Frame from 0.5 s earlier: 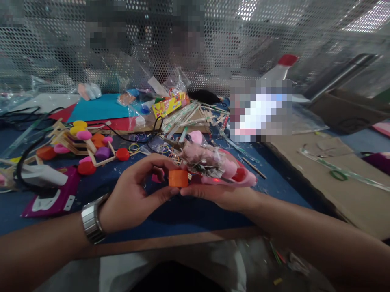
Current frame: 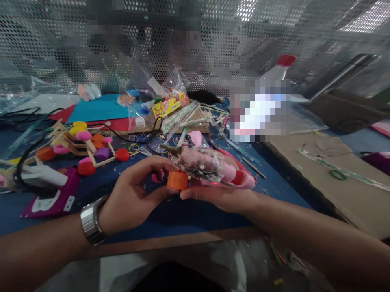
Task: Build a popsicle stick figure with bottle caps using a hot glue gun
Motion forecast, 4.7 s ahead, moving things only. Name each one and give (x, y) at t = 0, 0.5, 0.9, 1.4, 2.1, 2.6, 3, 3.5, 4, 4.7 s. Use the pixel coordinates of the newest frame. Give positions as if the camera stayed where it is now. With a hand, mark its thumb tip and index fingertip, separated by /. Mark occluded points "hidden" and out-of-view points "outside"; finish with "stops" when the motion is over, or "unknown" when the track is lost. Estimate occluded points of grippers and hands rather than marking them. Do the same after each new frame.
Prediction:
pink hot glue gun: (213, 167) (216, 164) (214, 165) (214, 168) (204, 171) (209, 165) (215, 158) (213, 160) (213, 160) (208, 164)
orange bottle cap: (177, 181) (176, 181) (173, 181) (174, 185) (175, 187) (178, 179) (175, 174) (177, 173) (177, 178) (174, 180)
left hand: (179, 187)/(176, 170) (178, 187)/(173, 176) (182, 190)/(176, 175) (186, 198)/(173, 171) (186, 195)/(176, 186) (181, 187)/(176, 168) (175, 176)/(169, 161) (176, 175)/(178, 163) (177, 177)/(179, 167) (174, 172)/(169, 166)
right hand: (175, 196)/(171, 167) (178, 190)/(172, 162) (180, 186)/(171, 160) (179, 189)/(171, 171) (178, 204)/(172, 176) (176, 195)/(177, 170) (179, 185)/(175, 161) (177, 187)/(173, 158) (177, 189)/(175, 166) (177, 190)/(177, 169)

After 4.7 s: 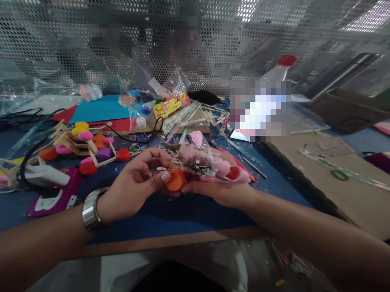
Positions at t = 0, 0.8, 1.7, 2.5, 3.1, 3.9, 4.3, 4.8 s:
pink hot glue gun: (209, 164) (207, 165) (212, 163) (209, 158) (213, 153) (212, 138) (199, 146) (215, 138)
orange bottle cap: (175, 179) (176, 176) (180, 185) (181, 187) (178, 178) (157, 158) (156, 162) (159, 164)
glued wooden stick piece: hidden hidden hidden hidden hidden (189, 174) (187, 171) (183, 164)
left hand: (175, 171)/(170, 165) (181, 181)/(172, 172) (178, 182)/(178, 176) (182, 190)/(170, 175) (179, 184)/(175, 172) (157, 164)/(162, 157) (159, 165)/(163, 163) (164, 170)/(168, 158)
right hand: (178, 189)/(178, 168) (177, 188)/(177, 165) (181, 192)/(176, 166) (185, 182)/(186, 178) (188, 167)/(187, 161) (195, 147)/(193, 147) (185, 154)/(181, 158) (196, 150)/(195, 146)

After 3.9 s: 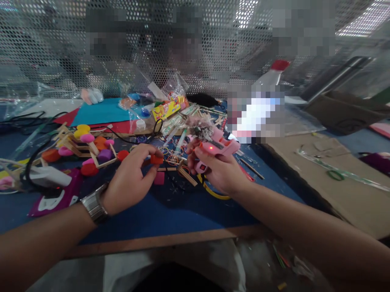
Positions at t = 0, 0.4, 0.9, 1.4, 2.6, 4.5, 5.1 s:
pink hot glue gun: (208, 140) (197, 148) (211, 140) (214, 143) hidden (210, 155) (208, 155)
glued wooden stick piece: (186, 175) (185, 172) (181, 165) (180, 168) (175, 172) (156, 169) (152, 174)
left hand: (157, 165)/(161, 158) (158, 167)/(162, 165) (163, 171)/(167, 160) (175, 182)/(170, 179) (174, 185)/(168, 183) (168, 163)/(162, 170) (177, 171)/(168, 176)
right hand: (192, 149)/(190, 149) (182, 156)/(179, 160) (193, 152)/(192, 148) (197, 158)/(192, 150) unknown

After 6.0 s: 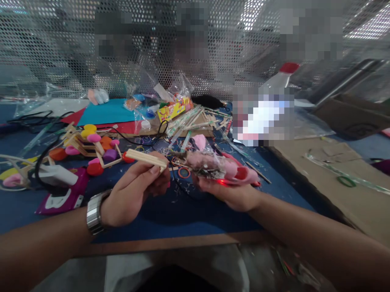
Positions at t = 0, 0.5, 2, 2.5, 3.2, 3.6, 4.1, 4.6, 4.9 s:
pink hot glue gun: (216, 167) (215, 175) (216, 178) (215, 179) (213, 187) (213, 190) stops
glued wooden stick piece: (147, 159) (148, 167) (149, 168) (148, 168) (151, 164) stops
left hand: (174, 167)/(165, 174) (173, 174)/(167, 181) (174, 176)/(169, 188) (172, 174)/(168, 179) (171, 178)/(169, 172) (167, 179)/(170, 175) (168, 179)/(170, 175) (166, 178)/(169, 173) (167, 177)/(168, 172)
right hand: (196, 183)/(183, 172) (191, 189)/(179, 186) (190, 191)/(181, 190) (191, 194)/(177, 189) (190, 200)/(183, 193) (189, 201)/(190, 197) (191, 201)/(193, 198) (190, 200)/(190, 197) (191, 202)/(190, 197)

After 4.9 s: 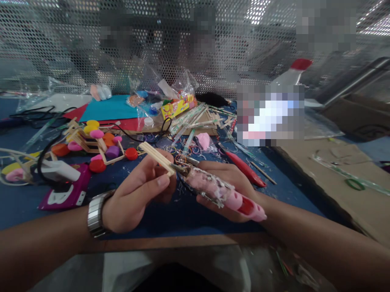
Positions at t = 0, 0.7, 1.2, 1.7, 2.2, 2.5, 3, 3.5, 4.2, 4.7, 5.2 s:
pink hot glue gun: (219, 191) (220, 190) (221, 194) (221, 194) (212, 186) (218, 177) (242, 149) (247, 146) (237, 146) (229, 142) (219, 155)
glued wooden stick piece: (157, 158) (155, 161) (154, 162) (156, 160) (154, 157) (155, 154) (147, 154) (139, 149) (144, 150) (149, 145) (150, 144)
left hand: (172, 175)/(173, 170) (172, 177)/(172, 169) (173, 177)/(171, 170) (171, 178)/(173, 169) (169, 174)/(170, 164) (174, 170)/(167, 176) (184, 182)/(173, 185) (179, 170)/(166, 181) (177, 165)/(159, 183) (170, 159)/(164, 179) (169, 153)/(169, 166)
right hand: (195, 201)/(194, 196) (195, 197)/(196, 196) (195, 201)/(198, 199) (193, 201)/(199, 199) (189, 202)/(189, 193) (190, 180)/(198, 179) (210, 155)/(203, 162) (213, 154)/(202, 158) (204, 155)/(201, 154) (204, 156)/(192, 158) (192, 164)/(210, 176)

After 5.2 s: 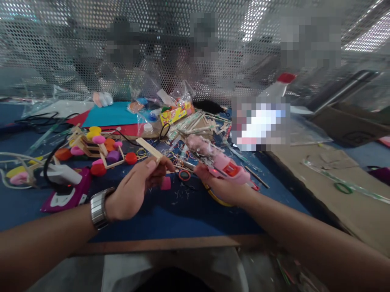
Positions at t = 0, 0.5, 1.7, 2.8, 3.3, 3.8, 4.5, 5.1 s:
pink hot glue gun: (214, 160) (212, 142) (207, 182) (203, 184) (220, 156) (214, 160) (215, 163) (215, 165)
glued wooden stick piece: (150, 149) (150, 144) (150, 146) (155, 147) (147, 148) (143, 156) stops
left hand: (168, 158)/(167, 170) (163, 155)/(153, 157) (164, 161)/(157, 181) (165, 165)/(157, 183) (156, 157)/(159, 177) (157, 158)/(151, 184) stops
right hand: (189, 169)/(207, 180) (195, 173)/(199, 167) (199, 189)/(215, 188) (192, 190)/(206, 189) (202, 170)/(193, 173) (205, 179)/(208, 191) unknown

